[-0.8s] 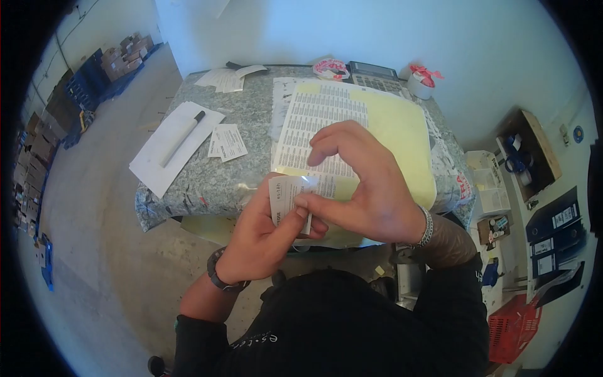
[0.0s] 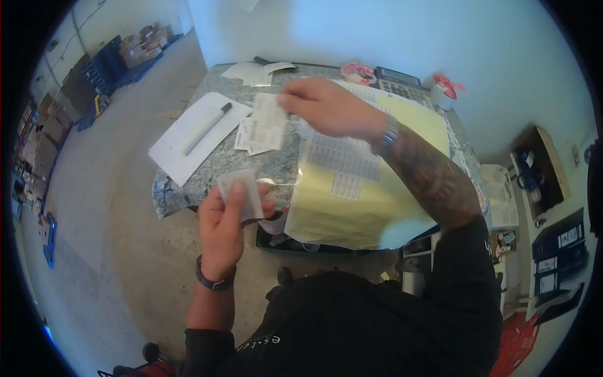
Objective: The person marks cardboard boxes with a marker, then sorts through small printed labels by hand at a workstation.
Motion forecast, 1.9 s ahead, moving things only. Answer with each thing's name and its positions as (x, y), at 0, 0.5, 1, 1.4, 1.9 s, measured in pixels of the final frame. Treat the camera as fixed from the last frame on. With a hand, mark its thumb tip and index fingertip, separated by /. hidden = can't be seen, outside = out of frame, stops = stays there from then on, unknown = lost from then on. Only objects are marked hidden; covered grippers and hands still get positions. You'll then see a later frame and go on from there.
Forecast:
white printed label card: (268, 121) (249, 134) stops
stack of white label cards: (240, 193) (295, 193) (322, 198) stops
left hand: (237, 185)/(254, 178) (306, 199)/(310, 182) (334, 212)/(337, 185) (337, 215)/(336, 185) (338, 217)/(338, 185)
right hand: (281, 102)/(290, 111) (358, 204)/(360, 175) (364, 207)/(365, 190) (366, 206)/(367, 192) (369, 204)/(371, 193)

